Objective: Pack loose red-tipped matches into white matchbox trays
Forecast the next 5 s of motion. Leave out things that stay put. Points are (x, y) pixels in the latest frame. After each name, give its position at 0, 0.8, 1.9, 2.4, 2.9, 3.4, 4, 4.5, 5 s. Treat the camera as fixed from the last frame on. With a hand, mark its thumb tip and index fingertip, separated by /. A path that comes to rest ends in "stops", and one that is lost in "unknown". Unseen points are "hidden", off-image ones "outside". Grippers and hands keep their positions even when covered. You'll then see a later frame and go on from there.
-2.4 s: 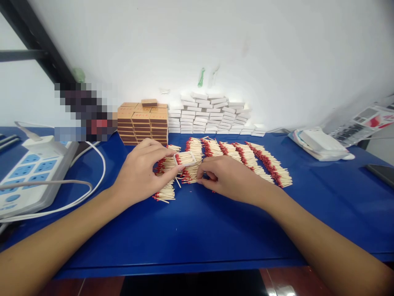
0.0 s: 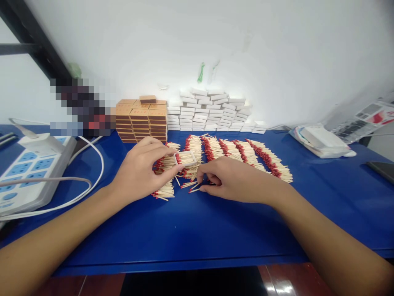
white matchbox tray: (187, 158) (187, 161) (186, 157) (187, 159) (186, 160) (186, 159) (185, 158) (185, 158) (190, 165)
red-tipped match: (196, 190) (190, 165) hidden hidden hidden hidden hidden hidden hidden
red-tipped match: (188, 185) (188, 185) (188, 185) (189, 186) (190, 188) (191, 190) (192, 190) (192, 184) (192, 165)
left hand: (183, 166)/(179, 154) (185, 170)/(182, 157) (182, 165)/(178, 153) (184, 167)/(179, 155) (184, 167)/(180, 155) (184, 167)/(180, 156) (182, 166)/(180, 154) (182, 165)/(178, 154) (187, 175)/(187, 159)
right hand: (208, 187)/(206, 189) (202, 165)/(203, 169) (200, 178)/(195, 183) (199, 185)/(195, 190) (199, 185)/(196, 190) (197, 187)/(197, 190) (198, 186)/(198, 187) (201, 181)/(204, 186) (199, 164)/(200, 168)

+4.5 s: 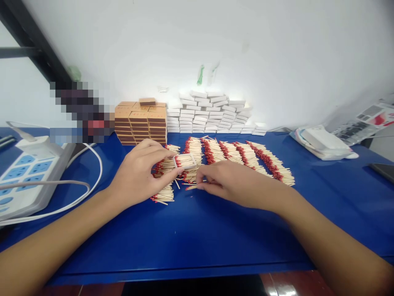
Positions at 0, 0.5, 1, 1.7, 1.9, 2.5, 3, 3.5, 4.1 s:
white matchbox tray: (185, 161) (190, 168) (191, 173) (187, 161) (186, 160) (177, 159) (178, 152) (183, 150) (182, 149)
brown matchbox sleeve: (147, 101) (147, 101) (147, 101) (147, 101) (147, 101) (139, 100) (191, 98) (199, 146) (200, 143)
red-tipped match: (193, 187) (192, 168) hidden hidden hidden hidden hidden hidden hidden
left hand: (181, 168)/(178, 156) (187, 178)/(187, 162) (188, 182)/(187, 165) (181, 170)/(181, 154) (181, 169)/(179, 153) (179, 167)/(176, 153) (175, 159)/(171, 146) stops
right hand: (201, 184)/(205, 189) (200, 167)/(201, 171) (196, 169)/(197, 171) (231, 125)/(231, 131) (241, 102)/(242, 110) (128, 96)/(143, 94) (178, 95)/(183, 100) (200, 129)/(198, 138) (204, 128)/(200, 132)

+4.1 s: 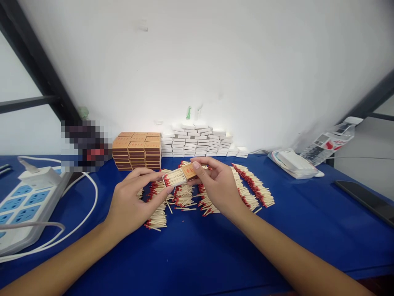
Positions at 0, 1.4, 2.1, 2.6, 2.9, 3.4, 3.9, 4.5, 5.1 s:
brown matchbox sleeve: (190, 171) (172, 191) (180, 183) (262, 156) (254, 155) (253, 153) stops
white matchbox tray: (243, 149) (243, 149) (243, 149) (243, 149) (243, 149) (243, 149) (243, 150) (197, 199) (192, 232)
left hand: (169, 187)/(166, 177) (178, 207)/(167, 188) (171, 192)/(174, 175) (164, 186)/(170, 184) (165, 185)/(170, 184) (164, 185)/(169, 183) (164, 185)/(169, 183) (180, 211)/(180, 189) (185, 241)/(183, 227)
right hand: (191, 162)/(190, 163) (174, 196)/(169, 173) (183, 190)/(178, 173) (260, 157)/(262, 155) (255, 157)/(255, 153) (250, 156)/(252, 151) (248, 152)/(244, 152) (214, 194)/(211, 199) (215, 206)/(214, 209)

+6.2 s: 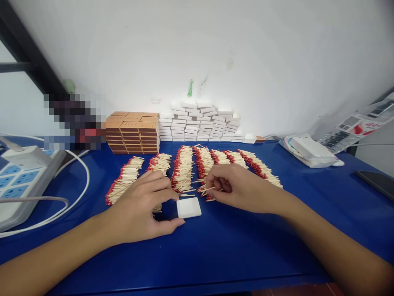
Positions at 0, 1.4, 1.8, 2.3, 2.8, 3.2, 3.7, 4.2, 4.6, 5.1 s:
white matchbox tray: (189, 207) (189, 207) (190, 212) (189, 218) (189, 218) (189, 218) (180, 226) (177, 216) (177, 212) (176, 212)
red-tipped match: (209, 189) (189, 212) (189, 223) (189, 223) (189, 223) hidden hidden hidden hidden hidden
red-tipped match: hidden hidden hidden (189, 197) (192, 202) (188, 224) hidden hidden hidden hidden
left hand: (182, 217)/(178, 204) (183, 215)/(179, 204) (180, 215)/(181, 203) (188, 243)/(180, 227) unknown
right hand: (210, 192)/(212, 195) (202, 201)/(203, 206) (216, 202)/(220, 202) (196, 196)/(197, 197) (204, 201)/(203, 205) (201, 215)/(202, 220) (186, 196)/(186, 198) (187, 194)/(187, 196) (187, 193)/(185, 196) (196, 192)/(196, 195)

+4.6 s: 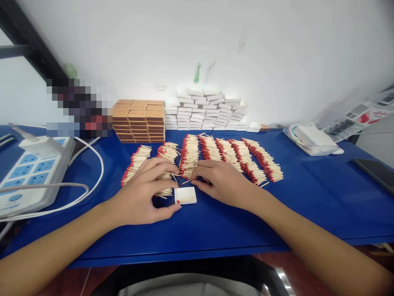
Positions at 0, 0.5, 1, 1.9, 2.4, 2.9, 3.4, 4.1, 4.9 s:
red-tipped match: (188, 182) (190, 182) (189, 185) (188, 184) (189, 183) (185, 190) hidden hidden hidden
right hand: (194, 179)/(193, 181) (203, 178)/(202, 181) (204, 177)/(204, 180) (194, 182)/(195, 184) (199, 178)/(202, 180) (192, 186)/(195, 187) (205, 172)/(204, 176) (198, 182)/(201, 186) (196, 181)/(197, 185)

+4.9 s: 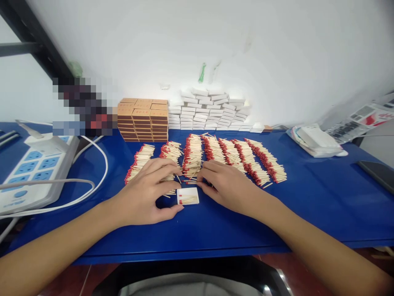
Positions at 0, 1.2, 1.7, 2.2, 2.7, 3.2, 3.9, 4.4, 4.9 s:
right hand: (200, 180)/(201, 184) (196, 180)/(197, 182) (203, 180)/(203, 182) (202, 177)/(203, 180) (199, 181)/(199, 183) (201, 177)/(200, 180) (197, 179)/(196, 181) (197, 179)/(199, 182) (193, 195)/(196, 197)

